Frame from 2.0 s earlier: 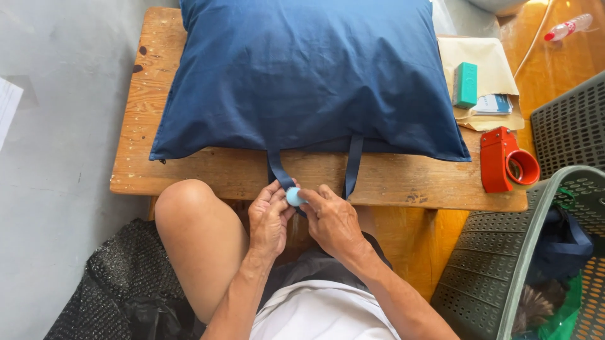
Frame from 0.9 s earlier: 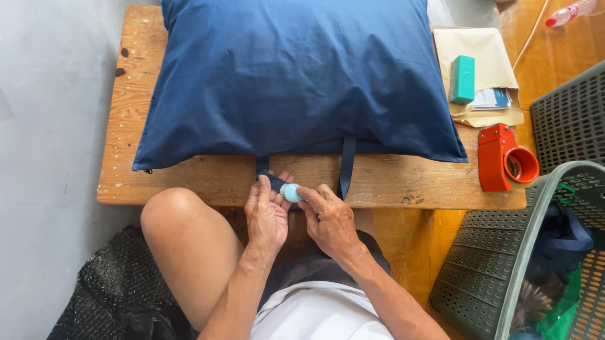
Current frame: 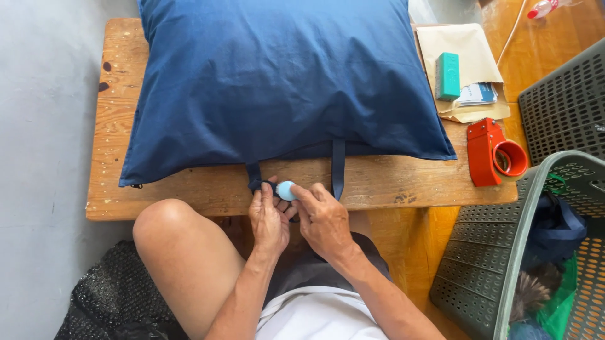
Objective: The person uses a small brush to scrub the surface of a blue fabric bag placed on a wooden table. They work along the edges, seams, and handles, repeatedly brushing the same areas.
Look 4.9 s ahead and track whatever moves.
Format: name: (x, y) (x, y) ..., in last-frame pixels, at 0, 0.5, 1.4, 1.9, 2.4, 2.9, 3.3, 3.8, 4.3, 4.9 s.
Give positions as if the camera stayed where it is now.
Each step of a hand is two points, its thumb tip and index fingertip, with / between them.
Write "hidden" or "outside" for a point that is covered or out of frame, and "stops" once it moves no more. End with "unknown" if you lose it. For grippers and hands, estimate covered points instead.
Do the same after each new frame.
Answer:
small light blue brush: (288, 192) (308, 196) (322, 207) (324, 199) (332, 201) (308, 202) (304, 204) (302, 202) (325, 173) (320, 179)
left hand: (264, 184)/(274, 177) (282, 186)/(284, 183) (273, 195)/(282, 193) (308, 194)/(299, 193) (276, 201)/(282, 206) (279, 205)/(281, 210) (290, 197)/(286, 198) (296, 210)/(279, 210) (297, 212)/(282, 211) (300, 215)/(285, 214)
right hand: (294, 201)/(290, 190) (314, 203)/(310, 193) (324, 216)/(322, 202) (327, 208)/(325, 195) (335, 209)/(332, 196) (314, 211)/(308, 198) (310, 211)/(304, 200) (310, 209)/(303, 198) (333, 182)/(325, 171) (325, 183)/(321, 177)

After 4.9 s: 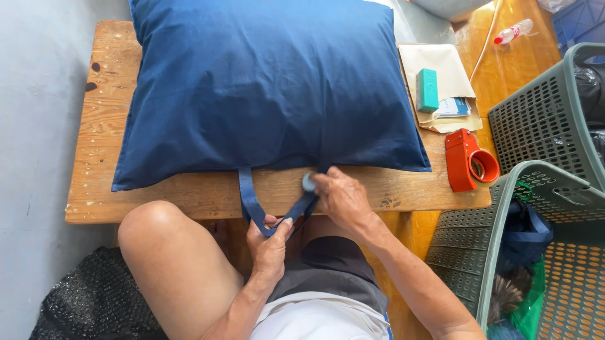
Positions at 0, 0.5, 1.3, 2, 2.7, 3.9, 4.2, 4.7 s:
small light blue brush: (311, 183) (316, 187) (305, 202) (321, 167) (293, 222) (350, 158) (307, 86) (305, 93)
blue fabric bag with handles: (268, 86) (267, 87) (270, 90) (270, 85) (272, 88) (280, 74) (272, 72) (266, 70)
left hand: (291, 220)/(276, 219) (287, 220)/(278, 226) (286, 222)/(279, 226) (287, 221)/(278, 227) (287, 220)/(276, 229) (287, 51)/(276, 61) (291, 46)/(284, 66) (279, 41)/(282, 65)
right hand: (316, 187)/(311, 182) (319, 191)/(312, 180) (311, 198)/(305, 189) (329, 178)/(322, 165) (300, 226)/(290, 216) (348, 169)/(352, 149) (318, 96)/(311, 80) (313, 101)/(305, 87)

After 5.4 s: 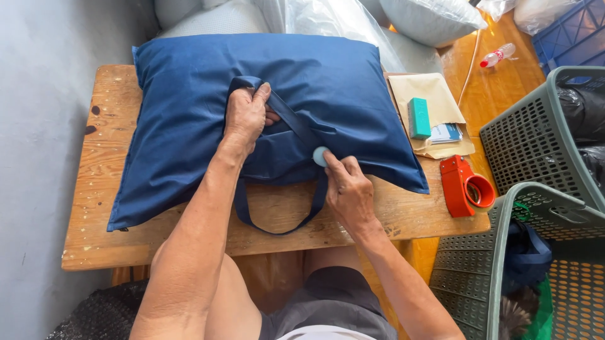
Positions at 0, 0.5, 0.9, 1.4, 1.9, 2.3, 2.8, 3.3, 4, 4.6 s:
small light blue brush: (321, 158) (341, 174) (335, 158) (326, 154) (282, 112) (285, 111) (307, 122) (344, 170) (372, 185) (371, 174)
blue fabric bag with handles: (265, 115) (265, 114) (267, 113) (268, 112) (266, 112) (270, 115) (271, 110) (269, 112) (284, 111) (285, 112)
left hand: (268, 83)/(274, 100) (264, 83)/(267, 94) (263, 83)/(265, 95) (263, 82)/(268, 96) (257, 82)/(269, 98) (269, 89)/(285, 110) (282, 105)/(302, 120) (284, 124)/(308, 121) (329, 214)/(324, 231) (341, 182)/(349, 176)
right hand: (331, 168)/(324, 152) (350, 184)/(343, 169) (342, 168)/(339, 153) (332, 165)/(330, 148) (290, 124)/(283, 107) (292, 125)/(288, 103) (315, 138)/(312, 114) (339, 157)/(336, 165) (354, 167)/(362, 174) (387, 181)/(383, 164)

